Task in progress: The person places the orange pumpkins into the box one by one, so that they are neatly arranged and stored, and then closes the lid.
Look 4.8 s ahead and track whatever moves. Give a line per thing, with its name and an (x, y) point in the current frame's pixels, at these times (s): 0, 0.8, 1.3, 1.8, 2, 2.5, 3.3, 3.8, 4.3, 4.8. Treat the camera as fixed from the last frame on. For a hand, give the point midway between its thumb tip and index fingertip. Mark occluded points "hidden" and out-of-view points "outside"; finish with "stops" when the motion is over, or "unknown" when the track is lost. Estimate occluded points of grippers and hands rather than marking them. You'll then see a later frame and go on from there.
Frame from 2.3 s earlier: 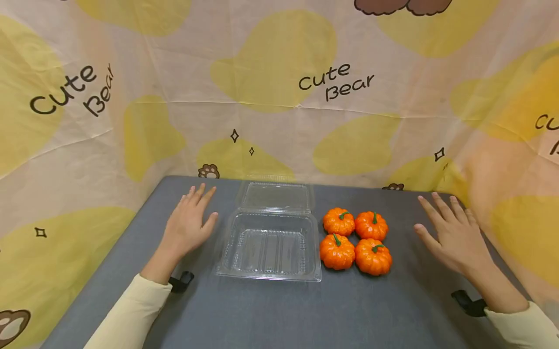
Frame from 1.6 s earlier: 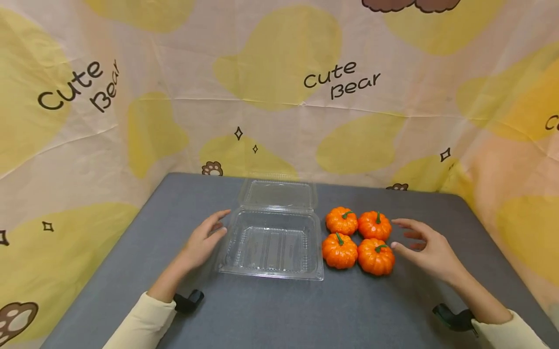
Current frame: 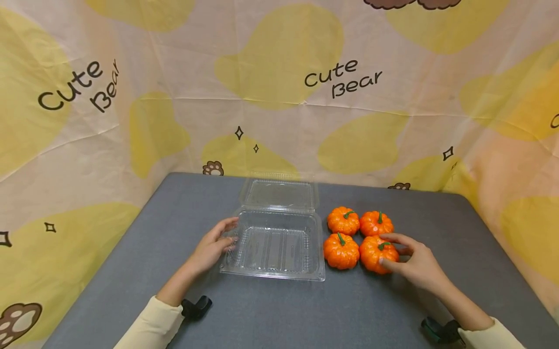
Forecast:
small orange pumpkin: (378, 255) (379, 237) (371, 228) (352, 222) (345, 219) (331, 219) (309, 226) (298, 230) (291, 233) (283, 238)
right hand: (377, 249) (379, 232) (369, 224) (351, 217) (344, 214) (328, 216) (307, 222) (295, 226) (287, 229) (279, 233)

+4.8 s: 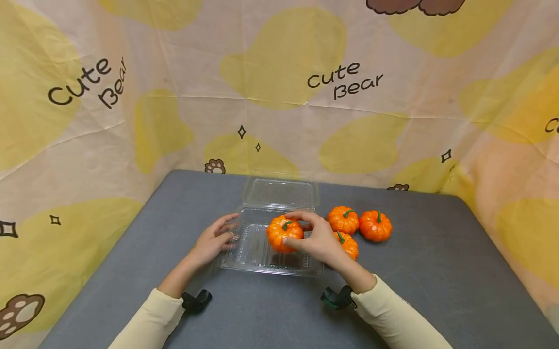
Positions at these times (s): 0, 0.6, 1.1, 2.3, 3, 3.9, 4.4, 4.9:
small orange pumpkin: (285, 235) (273, 239) (264, 242) (253, 249) stops
right hand: (281, 230) (269, 235) (258, 236) (246, 245) (245, 246) (259, 234) (282, 224) (301, 218)

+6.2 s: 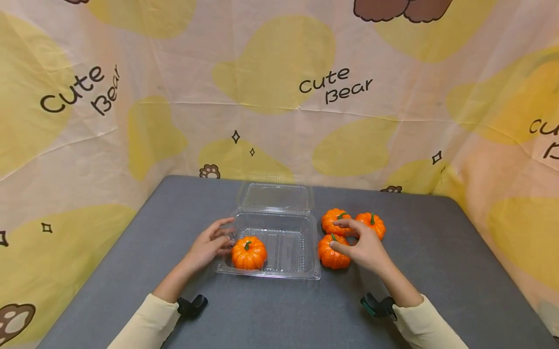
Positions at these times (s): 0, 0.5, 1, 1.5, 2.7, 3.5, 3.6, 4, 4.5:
small orange pumpkin: (334, 252) (334, 252) (335, 252) (335, 251) (336, 231) (320, 227) (317, 229) (307, 236) (296, 241)
right hand: (330, 235) (332, 241) (331, 244) (331, 244) (333, 225) (316, 223) (313, 224) (302, 230) (290, 236)

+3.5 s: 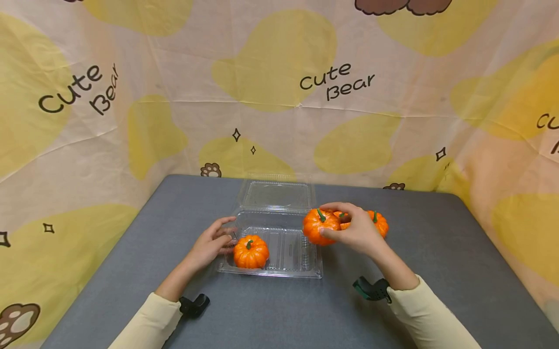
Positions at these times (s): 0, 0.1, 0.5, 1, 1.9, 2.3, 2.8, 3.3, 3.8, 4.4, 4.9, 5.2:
small orange pumpkin: (321, 227) (318, 229) (308, 235) (298, 240) (287, 249) (286, 252) stops
right hand: (318, 222) (315, 223) (303, 229) (291, 235) (280, 247) (279, 250) (278, 252) (279, 253) (281, 251) (284, 243) (291, 229) (303, 219)

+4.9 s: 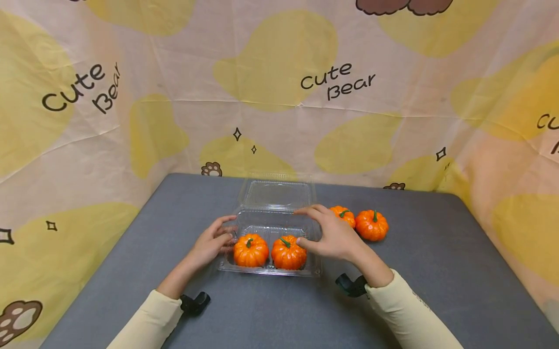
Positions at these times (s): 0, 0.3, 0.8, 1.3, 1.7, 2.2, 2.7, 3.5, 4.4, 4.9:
right hand: (292, 228) (303, 217) (322, 205) (345, 194) (362, 192) (373, 200) (374, 214) (371, 218) (371, 218) (375, 216)

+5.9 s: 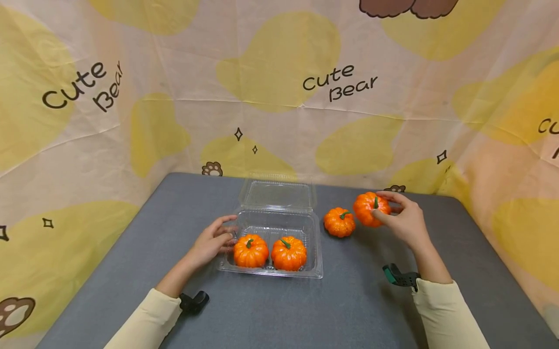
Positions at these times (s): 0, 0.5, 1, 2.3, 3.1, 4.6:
small orange pumpkin: (371, 209) (355, 205) (339, 199) (276, 205) (258, 219) (254, 223)
right hand: (372, 202) (354, 200) (337, 194) (268, 204) (249, 218) (249, 220)

